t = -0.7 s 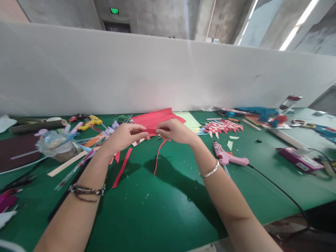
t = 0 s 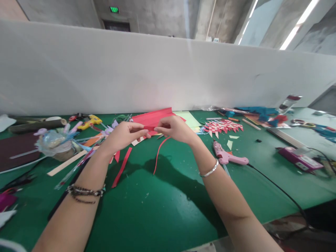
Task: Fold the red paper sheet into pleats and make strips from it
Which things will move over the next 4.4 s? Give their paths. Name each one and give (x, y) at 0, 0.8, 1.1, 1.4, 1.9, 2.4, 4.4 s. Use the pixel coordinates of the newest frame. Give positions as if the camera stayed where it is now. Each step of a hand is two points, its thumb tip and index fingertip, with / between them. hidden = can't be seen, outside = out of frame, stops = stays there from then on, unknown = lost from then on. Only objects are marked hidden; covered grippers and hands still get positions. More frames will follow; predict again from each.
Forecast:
red paper strip: (150, 129) (149, 126) (150, 121) (151, 117) (148, 117) (140, 145) (123, 174)
left hand: (146, 129)/(146, 135) (134, 124)/(135, 133) (129, 123)/(130, 131) (128, 121)/(130, 128) (122, 123)/(122, 129) (152, 127)/(148, 141) (127, 138)/(126, 138)
right hand: (150, 127)/(159, 132) (157, 127)/(161, 130) (163, 117)/(165, 122) (166, 109)/(164, 115) (164, 109)/(163, 117) (153, 123)/(155, 133) (158, 142)/(152, 143)

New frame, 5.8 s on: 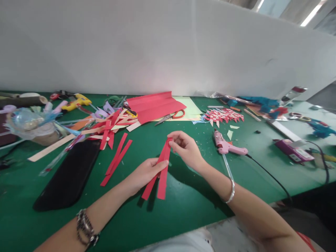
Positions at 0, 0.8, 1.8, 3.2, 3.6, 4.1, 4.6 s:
red paper strip: (162, 167) (160, 169) (167, 165) (155, 168) (156, 172) (163, 164) (162, 161)
left hand: (166, 158)/(160, 171) (167, 156)/(167, 166) (167, 159)/(171, 164) (159, 161)/(162, 175) (160, 160)/(163, 173) (161, 166)/(157, 173) (157, 161)/(155, 169)
right hand: (165, 141)/(163, 137) (162, 148)/(163, 141) (165, 143)/(162, 138) (162, 158)/(168, 164) (164, 164)/(172, 168) (163, 160)/(166, 165) (161, 160)/(159, 159)

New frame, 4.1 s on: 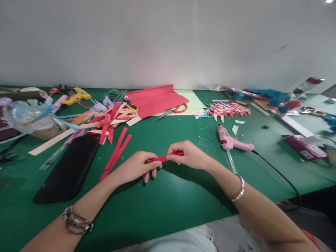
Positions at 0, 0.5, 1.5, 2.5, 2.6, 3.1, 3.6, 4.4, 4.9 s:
red paper strip: (163, 159) (162, 156) (159, 148) (160, 140) (160, 140) (162, 135) (162, 132) (162, 132) (163, 150)
left hand: (160, 161)/(156, 168) (157, 156)/(155, 164) (148, 143)/(146, 147) (144, 139)/(144, 143) (144, 140)/(144, 144) (141, 136)/(139, 138) (136, 134)/(136, 135) (136, 134)/(135, 135) (153, 147)/(153, 151)
right hand: (163, 155)/(166, 160) (161, 155)/(158, 154) (164, 149)/(165, 152) (172, 137)/(173, 139) (172, 137)/(173, 139) (177, 129)/(176, 130) (180, 125)/(177, 128) (180, 124)/(178, 129) (160, 151)/(158, 147)

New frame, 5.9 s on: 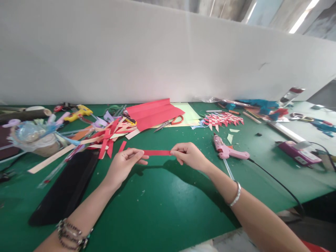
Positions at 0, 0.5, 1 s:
red paper strip: (157, 153) (159, 146) (159, 145)
left hand: (141, 149)/(141, 154) (137, 146)/(136, 149) (135, 145)/(135, 148)
right hand: (166, 151)/(167, 157) (173, 142)/(174, 147) (175, 138)/(172, 143)

